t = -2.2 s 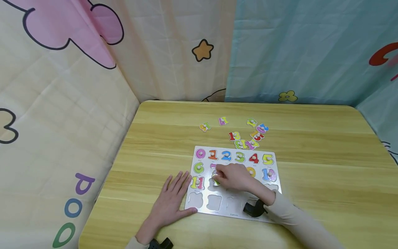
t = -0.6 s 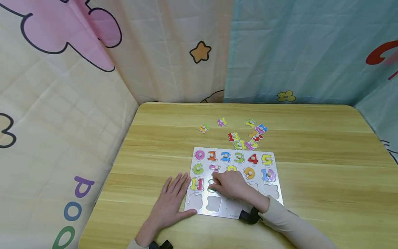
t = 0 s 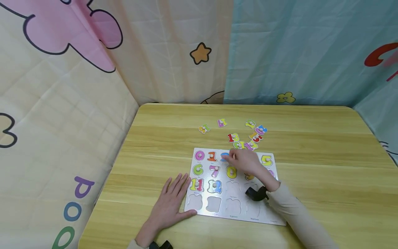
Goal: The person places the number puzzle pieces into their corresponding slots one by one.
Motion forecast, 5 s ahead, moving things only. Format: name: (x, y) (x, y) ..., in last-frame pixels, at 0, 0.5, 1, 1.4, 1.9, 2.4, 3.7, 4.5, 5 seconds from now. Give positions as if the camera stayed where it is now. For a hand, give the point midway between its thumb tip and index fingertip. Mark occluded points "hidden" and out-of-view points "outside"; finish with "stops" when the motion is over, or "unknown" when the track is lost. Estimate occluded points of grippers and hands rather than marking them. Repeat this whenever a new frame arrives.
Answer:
yellow-green number 13 puzzle piece: (239, 145) (239, 145) (237, 145) (236, 145) (232, 185) stops
right hand: (227, 162) (238, 148) (239, 143) (238, 149) (234, 187) (232, 191) (232, 189) (252, 145) (251, 145)

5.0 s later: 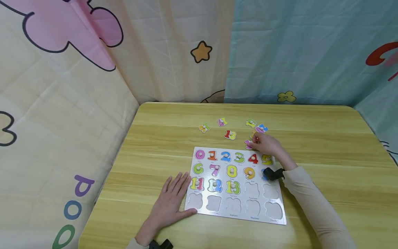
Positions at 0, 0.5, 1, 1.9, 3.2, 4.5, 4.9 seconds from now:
purple-yellow number 14 puzzle piece: (249, 145) (254, 146) (253, 179) (249, 188) stops
orange-red number 15 puzzle piece: (254, 136) (254, 136) (254, 136) (254, 136) (257, 137) (263, 145) (272, 176)
right hand: (252, 144) (255, 147) (255, 180) (250, 191) (263, 139) (265, 147) (274, 178)

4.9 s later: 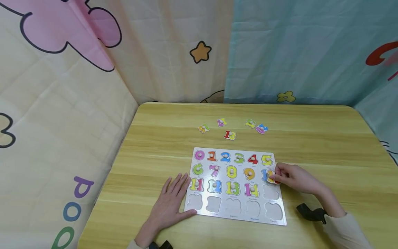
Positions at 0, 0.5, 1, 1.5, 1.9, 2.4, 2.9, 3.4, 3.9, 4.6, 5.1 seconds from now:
orange-red number 15 puzzle piece: (272, 177) (269, 191) (269, 192) (269, 191) (268, 191) (267, 191) (270, 193) stops
green-orange number 16 puzzle piece: (203, 129) (203, 129) (203, 129) (203, 129) (203, 129) (203, 129) (203, 129) (203, 129) (201, 128) (205, 136) (208, 142)
right hand: (274, 179) (271, 192) (270, 194) (270, 194) (271, 195) (271, 195) (260, 179) (215, 133) (203, 127) (207, 130) (209, 144)

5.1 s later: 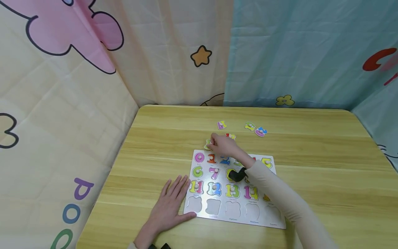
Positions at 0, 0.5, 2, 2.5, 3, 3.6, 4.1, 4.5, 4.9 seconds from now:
green-orange number 16 puzzle piece: (208, 145) (200, 192) (194, 205) stops
right hand: (209, 147) (200, 195) (194, 208) (192, 206) (193, 207) (195, 207) (210, 161) (221, 127) (221, 125)

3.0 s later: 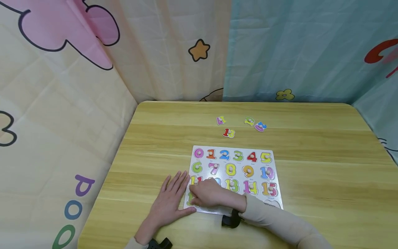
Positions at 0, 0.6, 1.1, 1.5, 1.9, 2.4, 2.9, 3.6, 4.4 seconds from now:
yellow-purple number 17 puzzle piece: (221, 120) (221, 120) (221, 120) (221, 120) (220, 122) (218, 123) (218, 129) (215, 197) (211, 201)
right hand: (192, 202) (195, 202) (210, 156) (220, 123) (220, 121) (220, 121) (219, 129) (216, 196) (211, 202)

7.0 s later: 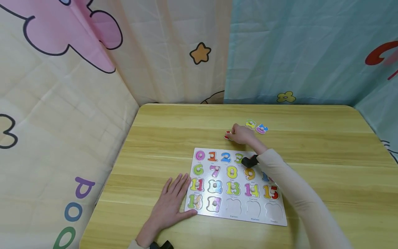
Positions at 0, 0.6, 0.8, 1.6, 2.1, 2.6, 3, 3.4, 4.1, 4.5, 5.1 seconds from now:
red-yellow number 18 puzzle piece: (228, 136) (229, 136) (229, 141) (235, 208) stops
right hand: (230, 135) (230, 136) (230, 143) (234, 210) (233, 210) (231, 209) (231, 208) (231, 209) (249, 131) (251, 123) (250, 124)

